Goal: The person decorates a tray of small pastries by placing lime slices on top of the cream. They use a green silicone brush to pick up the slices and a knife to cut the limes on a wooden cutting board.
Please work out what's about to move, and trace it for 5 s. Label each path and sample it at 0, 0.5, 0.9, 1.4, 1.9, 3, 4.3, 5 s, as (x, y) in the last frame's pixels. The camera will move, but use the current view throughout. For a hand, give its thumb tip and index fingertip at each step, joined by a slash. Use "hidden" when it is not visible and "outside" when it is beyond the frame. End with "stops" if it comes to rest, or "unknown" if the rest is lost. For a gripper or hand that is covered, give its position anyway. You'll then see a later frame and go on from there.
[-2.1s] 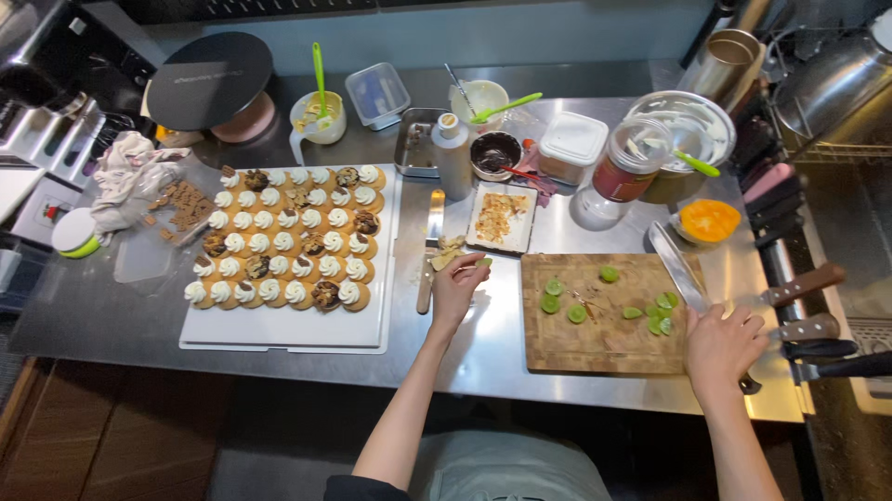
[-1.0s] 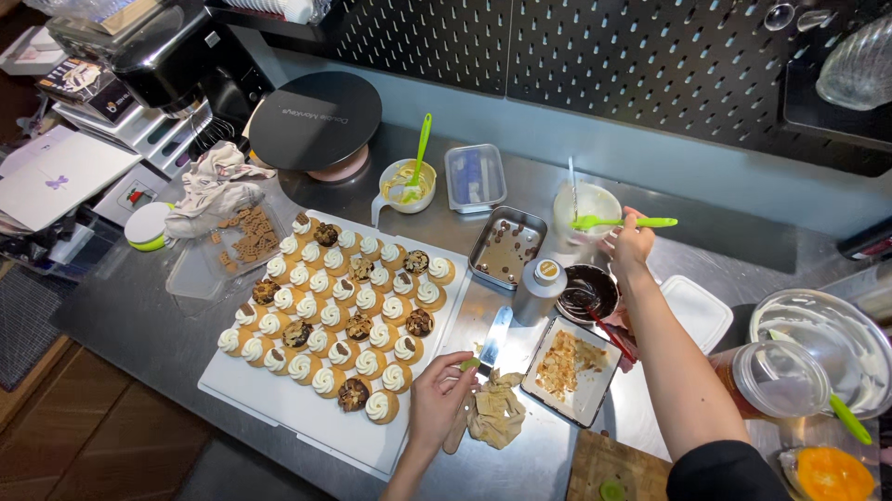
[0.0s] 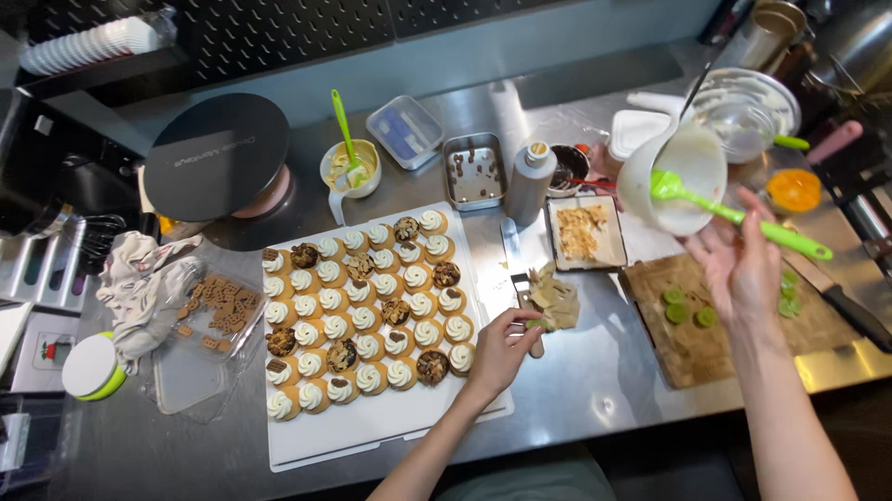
green silicone brush: (736, 216) (660, 328) (653, 304) (665, 309) stops
white glaze bowl: (673, 178) (605, 318) (604, 309) (631, 322) stops
long metal spoon: (693, 97) (588, 300) (586, 294) hidden hidden hidden hidden hidden
crumpled brown paper: (552, 298) (552, 298) (552, 298) (537, 304) (523, 297) outside outside hidden
green fruit slice: (534, 323) hidden hidden hidden hidden hidden outside outside
left hand: (541, 328)/(542, 319) (585, 354)/(586, 345) (595, 351)/(595, 340) (517, 327)/(514, 318) (513, 294)/(512, 284) outside outside outside
right hand: (750, 214)/(739, 195) (671, 322)/(656, 308) (637, 309)/(642, 317) (532, 290)/(518, 272) (537, 292)/(518, 253) outside outside outside

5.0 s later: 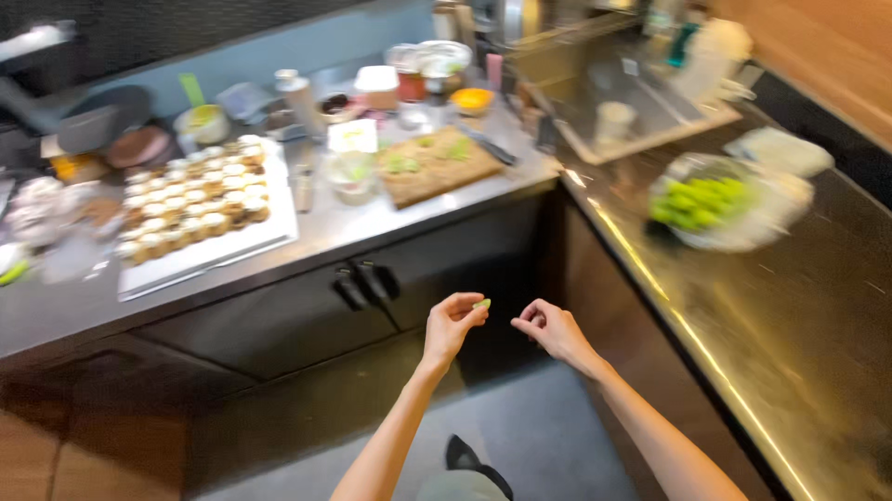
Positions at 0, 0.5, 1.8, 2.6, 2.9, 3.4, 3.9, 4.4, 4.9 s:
green silicone brush: (373, 164) (373, 164) (200, 85) (105, 84) (151, 101) (192, 127) (216, 128) (293, 129) (467, 157)
green fruit slice: (482, 303) (321, 269) (191, 149) (102, 149) (94, 157) (150, 179) (159, 183) (133, 174) (133, 174)
left hand: (489, 309)/(483, 295) (325, 273)/(321, 266) (192, 155)/(195, 146) (106, 157)/(108, 149) (95, 164)/(96, 158) (152, 181)/(153, 176) (161, 189)/(164, 185) (176, 122)/(182, 111) (429, 172)/(431, 167)
right hand: (513, 327)/(521, 324) (402, 188)/(411, 183) (210, 76)/(222, 94) (119, 79)/(141, 92) (162, 96)/(179, 108) (208, 117)/(210, 129) (234, 117)/(233, 130) (317, 116)/(311, 130) (493, 150)/(481, 159)

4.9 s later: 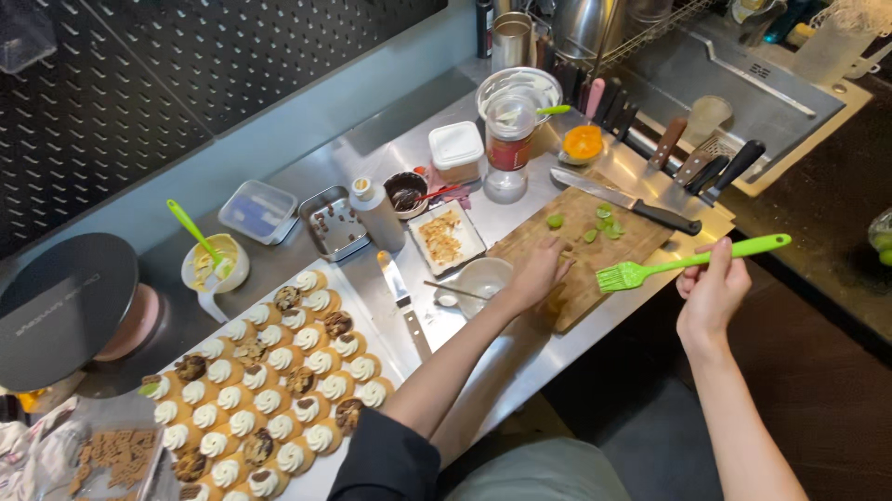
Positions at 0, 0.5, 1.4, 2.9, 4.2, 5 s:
green silicone brush: (693, 260) (731, 234) (397, 254) (466, 288) (731, 239) (663, 206)
green fruit slice: hidden hidden (328, 351) (297, 311) (287, 322) (287, 322)
left hand: (572, 260)/(568, 251) (593, 243)/(591, 246) (346, 354)/(336, 337) (308, 312)/(305, 307) (590, 250)/(587, 243) (573, 255)/(565, 233)
right hand: (727, 241)/(701, 254) (763, 219)/(737, 230) (397, 243)/(396, 249) (477, 273)/(470, 284) (757, 233)/(732, 235) (692, 186)/(662, 199)

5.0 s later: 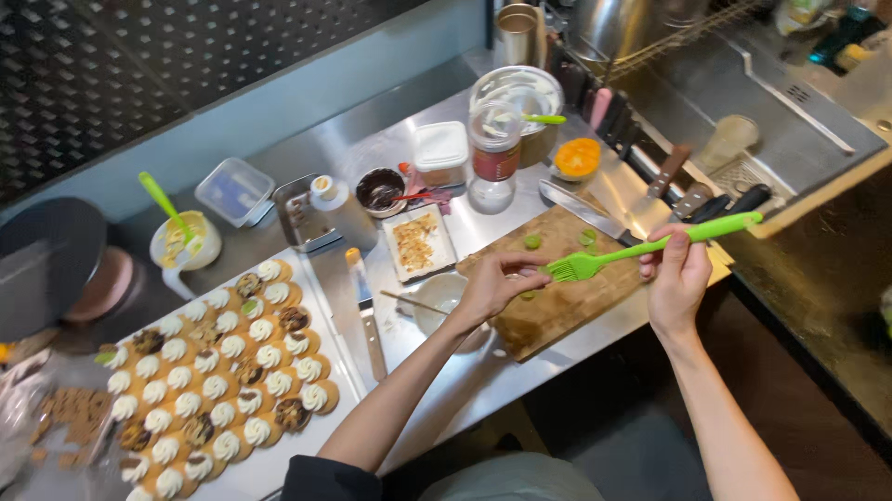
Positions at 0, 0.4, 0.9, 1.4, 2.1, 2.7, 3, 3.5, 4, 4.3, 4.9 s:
green silicone brush: (652, 246) (435, 250) (301, 283) (281, 308) (269, 337) (362, 304) (378, 305) (429, 302) (608, 309) (716, 328) (736, 322)
green fruit slice: (548, 270) (379, 314) (258, 372) (234, 392) (220, 401) (200, 357) (224, 354) (202, 371) stops
small pile of green fruit slices: (588, 242) (588, 242) (588, 242) (588, 242) (588, 242) (588, 242) (588, 242) (588, 242) (588, 242) (588, 242) (557, 278)
left hand: (550, 284)/(546, 257) (384, 326)/(376, 302) (263, 379)/(255, 356) (238, 402)/(234, 381) (228, 411)/(228, 388) (211, 357)/(207, 348) (227, 357)/(229, 351) (221, 349)/(211, 338) (483, 314)/(484, 293) (594, 301)/(596, 275) (600, 280)/(607, 265)
right hand: (686, 231)/(653, 238) (428, 244)/(428, 248) (293, 268)/(298, 281) (275, 292)/(277, 303) (269, 318)/(268, 331) (372, 290)/(365, 297) (390, 293)/(382, 300) (447, 292)/(435, 295) (639, 293)/(615, 299) (758, 316)/(722, 317) (778, 311)/(741, 312)

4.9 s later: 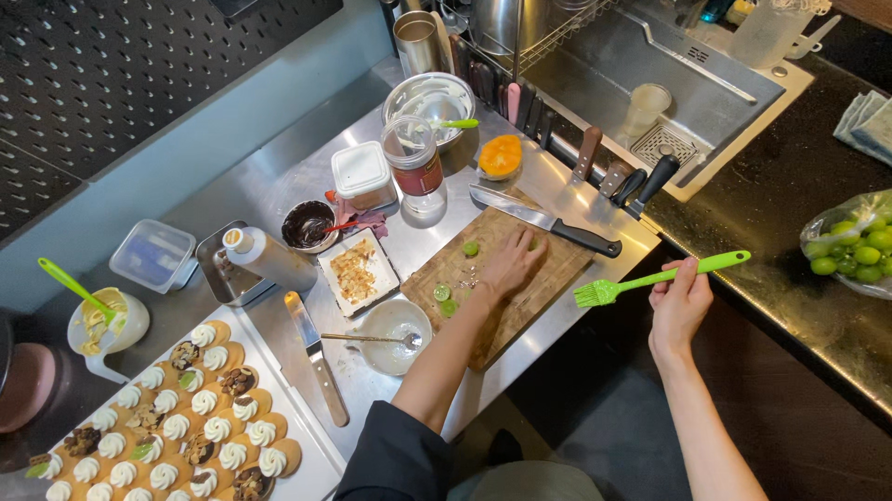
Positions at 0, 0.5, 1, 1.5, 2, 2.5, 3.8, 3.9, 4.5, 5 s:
green silicone brush: (662, 277) (585, 257) (583, 251) (577, 243) (432, 274) (297, 344) (250, 383) (271, 366) (350, 327) (351, 319)
green fruit slice: hidden hidden hidden (474, 289) (349, 349) (200, 453) (182, 466) (177, 444) (249, 395) (267, 387)
small pile of green fruit slices: (497, 275) (480, 297) (473, 302) (465, 308) stops
left hand: (541, 260)/(544, 244) (489, 305)/(492, 294) (491, 295)/(486, 290) (481, 289)/(479, 279) (346, 342)/(357, 333) (226, 440)/(220, 422) (214, 461)/(202, 439) (205, 436)/(193, 418) (258, 394)/(258, 384) (271, 389)/(275, 383)
right hand: (695, 259)/(665, 267) (606, 238)/(586, 250) (604, 235)/(583, 244) (606, 226)/(580, 233) (452, 249)/(434, 260) (302, 316)/(296, 330) (235, 381)/(250, 378) (259, 358)/(270, 359) (349, 311)/(350, 317) (352, 301)/(349, 311)

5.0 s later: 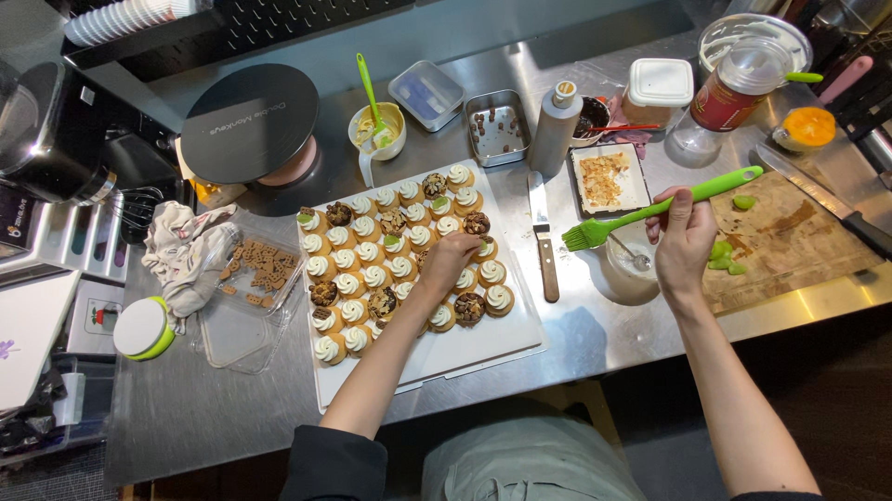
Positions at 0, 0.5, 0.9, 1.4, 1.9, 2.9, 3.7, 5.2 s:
green silicone brush: (663, 206) (808, 207) (891, 239) outside (891, 229) (570, 230) (574, 238) outside
green fruit slice: hidden hidden hidden hidden hidden (507, 286) (440, 283) (413, 293)
left hand: (479, 252)/(483, 249) (602, 227)/(605, 206) (697, 257)/(709, 251) (682, 269)/(700, 258) (686, 293)/(693, 283) (515, 299)/(504, 277) (438, 291)/(442, 282) (708, 271)/(716, 264)
right hand: (688, 187)/(658, 199) (841, 188)/(802, 200) outside/(884, 234) outside/(889, 233) outside/(882, 224) (581, 212)/(561, 228) (590, 219)/(569, 231) outside

